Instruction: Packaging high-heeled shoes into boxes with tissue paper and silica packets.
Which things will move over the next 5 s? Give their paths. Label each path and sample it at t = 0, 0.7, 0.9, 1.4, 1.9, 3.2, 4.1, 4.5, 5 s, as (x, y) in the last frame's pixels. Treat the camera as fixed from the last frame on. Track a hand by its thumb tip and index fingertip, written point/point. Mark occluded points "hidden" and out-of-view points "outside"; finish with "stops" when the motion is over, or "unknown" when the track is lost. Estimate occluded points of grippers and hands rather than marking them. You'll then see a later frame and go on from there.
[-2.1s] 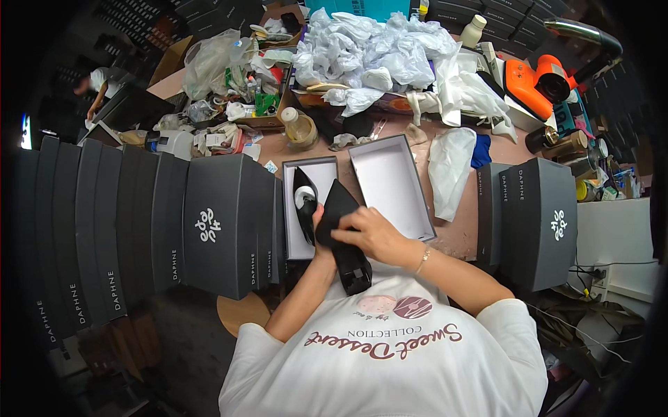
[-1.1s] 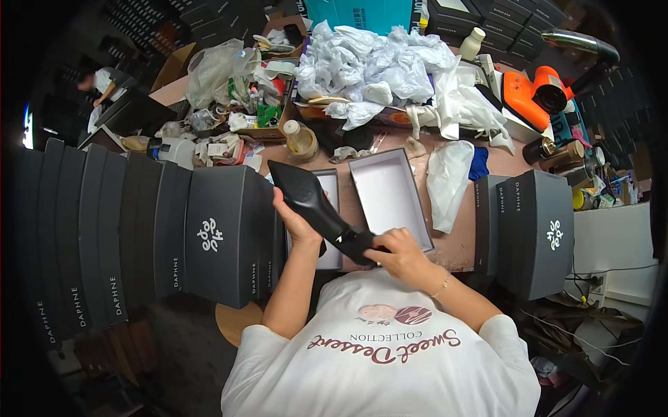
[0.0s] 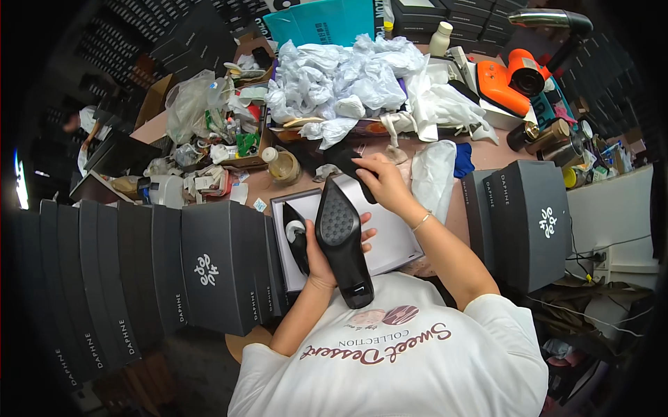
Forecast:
black pointed high-heeled shoe: (342, 242) (355, 243) (361, 243) (332, 218) (346, 210) (387, 232) (393, 246) (458, 232) (453, 225)
black pointed high-heeled shoe: (295, 238) (295, 238) (295, 238) (295, 238) (295, 238) (331, 232) (341, 251) (317, 246) (303, 237)
black polishing sponge: (360, 177) (364, 179) (387, 157) (368, 201) (378, 207) stops
left hand: (308, 220)/(354, 209) (361, 256)/(364, 249) (356, 260)/(349, 234) (331, 229)/(336, 218) (342, 228)/(345, 215) (314, 261)/(330, 248) (347, 264)/(360, 266) (316, 260)/(333, 259) (424, 236)/(434, 221)
right hand: (359, 174)/(354, 164) (374, 206)/(362, 198) (396, 172)/(388, 163) (378, 209)/(373, 195) (353, 256)/(368, 207) (394, 249)/(385, 239) (386, 252)/(370, 255) (442, 238)/(429, 234) (459, 235)/(459, 235)

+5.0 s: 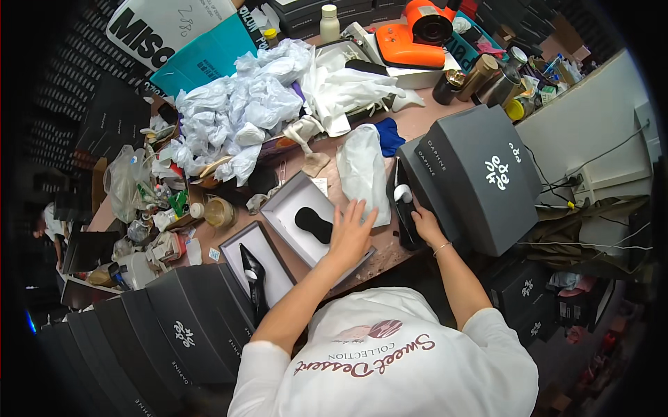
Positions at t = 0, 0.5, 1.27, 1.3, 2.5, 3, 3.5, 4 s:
black pointed high-heeled shoe: (404, 204) (395, 188) (395, 197) (395, 195) hidden hidden hidden hidden
black polishing sponge: (313, 224) (313, 224) (313, 224) (313, 224) (313, 224) (313, 224) (312, 188) hidden
white translucent shoe bag: (362, 170) (332, 210) (316, 252) (315, 249) (370, 210) (400, 208) (398, 199) (398, 199)
white translucent shoe bag: (360, 89) (360, 89) (360, 89) (360, 89) (360, 89) (360, 89) (353, 88) (309, 169)
left hand: (369, 232)/(373, 213) (300, 172)/(306, 169) (269, 245)/(270, 238) (272, 233)/(273, 229) (404, 268)/(416, 252) (356, 255)/(361, 238) (306, 206)/(301, 181) (312, 179)/(314, 172)
right hand: (413, 212)/(414, 212) (366, 225)/(358, 199) (392, 240)/(399, 213) (392, 236)/(400, 213) (407, 238)/(390, 227) (388, 239)/(386, 225) (361, 98)/(363, 80) (325, 146)/(320, 167)

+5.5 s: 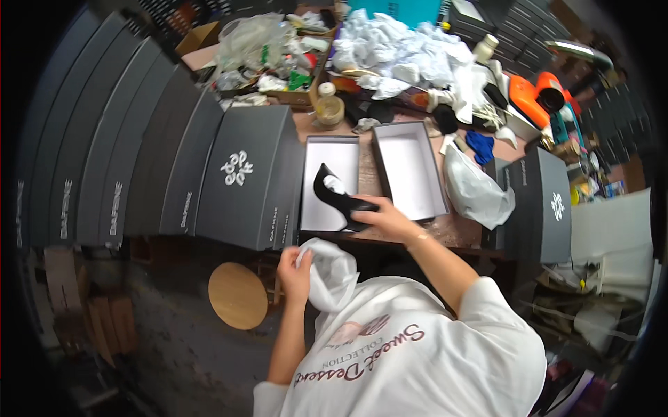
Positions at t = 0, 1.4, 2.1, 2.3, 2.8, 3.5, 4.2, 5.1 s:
black pointed high-heeled shoe: (340, 198) (413, 166) hidden hidden hidden hidden hidden hidden
white translucent shoe bag: (476, 188) (476, 188) (476, 188) (476, 188) (476, 188) (474, 185) (457, 179) (386, 191)
white translucent shoe bag: (329, 273) (424, 173) (450, 187) (405, 192) (416, 166) (383, 185) (402, 175) hidden
left hand: (309, 252)/(303, 253) (401, 230)/(389, 197) (418, 222)/(433, 185) (391, 225)/(402, 185) (378, 237)/(382, 226) (396, 215)/(395, 206) (454, 221)/(460, 205) (407, 198)/(392, 182)
right hand: (357, 215)/(348, 205) (391, 206)/(401, 180) (463, 190)/(459, 182) (423, 212)/(413, 197) (419, 177)/(418, 163) (474, 206)/(475, 188) (464, 220)/(453, 215) (430, 201)/(436, 192)

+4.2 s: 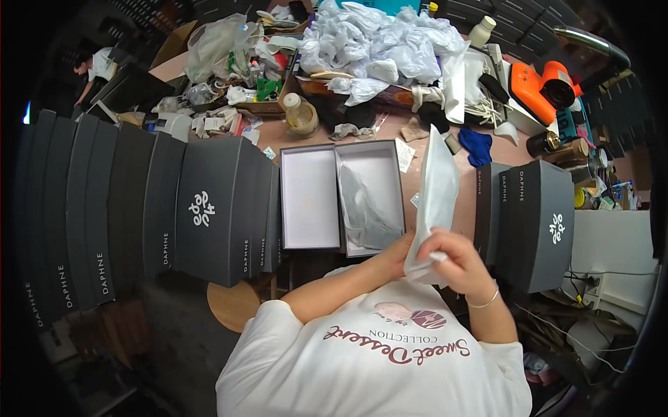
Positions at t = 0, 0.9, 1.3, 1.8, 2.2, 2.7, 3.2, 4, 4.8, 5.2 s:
white translucent shoe bag: (435, 203) (369, 199) (369, 210) (332, 214) (328, 223) (355, 211) (372, 208) (371, 215) (394, 212) (394, 212)
open gray shoebox base: (371, 196) (371, 196) (369, 209) (337, 211) (331, 222) (360, 208) (378, 204) (374, 210) (396, 210) (396, 210)
small silica gel packet: (415, 199) (420, 198) (407, 192) (399, 193) (407, 147) (448, 170) (448, 170) (448, 170) hidden hidden
white printed paper slip: (404, 154) (404, 154) (404, 154) (404, 154) (402, 143) (411, 147) (420, 151) (425, 163) (454, 186) (250, 239)
left hand: (429, 251)/(441, 227) (390, 206)/(375, 188) (357, 230)/(342, 215) (304, 237)/(302, 239) (301, 254)/(299, 253) (325, 234)/(324, 235) (342, 231)/(340, 230) (341, 238)/(339, 239) (202, 253)/(188, 246) (207, 223)/(198, 229)
right hand: (436, 260)/(422, 256) (417, 207)/(424, 197) (399, 201)/(400, 191) (392, 195)/(390, 191) (391, 162)/(383, 153) (378, 154)/(376, 153) (406, 161)/(406, 153) (414, 173)/(417, 166) (447, 181)/(449, 178) (257, 206)/(259, 205)

